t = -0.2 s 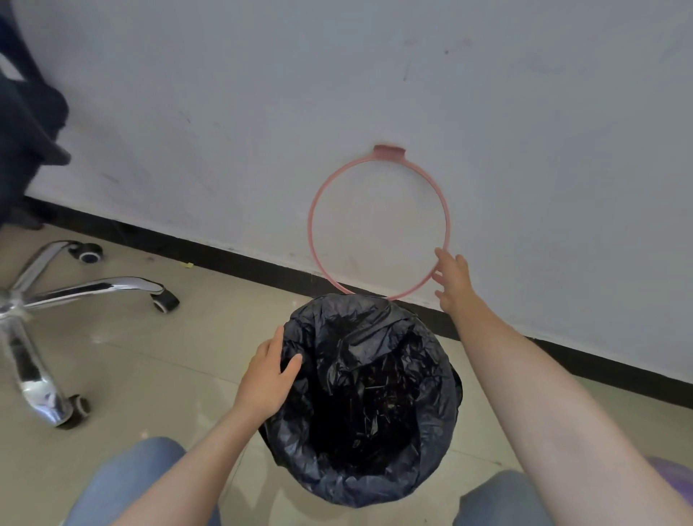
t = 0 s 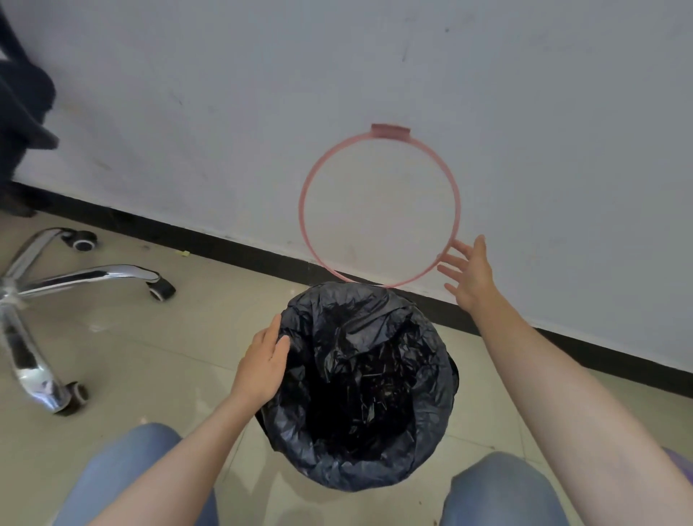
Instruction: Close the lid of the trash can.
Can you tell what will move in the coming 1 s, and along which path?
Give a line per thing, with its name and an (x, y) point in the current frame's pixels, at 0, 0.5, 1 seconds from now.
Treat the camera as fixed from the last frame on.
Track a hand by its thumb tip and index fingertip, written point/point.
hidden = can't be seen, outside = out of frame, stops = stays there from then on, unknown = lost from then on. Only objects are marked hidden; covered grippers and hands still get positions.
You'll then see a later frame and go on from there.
pink ring lid: (380, 210) (360, 374) (350, 341)
trash can with black bag: (360, 385) (357, 388) (359, 348)
left hand: (284, 333)/(281, 308) (270, 319)/(302, 321) (293, 337)/(282, 310)
right hand: (480, 235)/(443, 241) (382, 454)/(385, 414) (352, 470)/(361, 421)

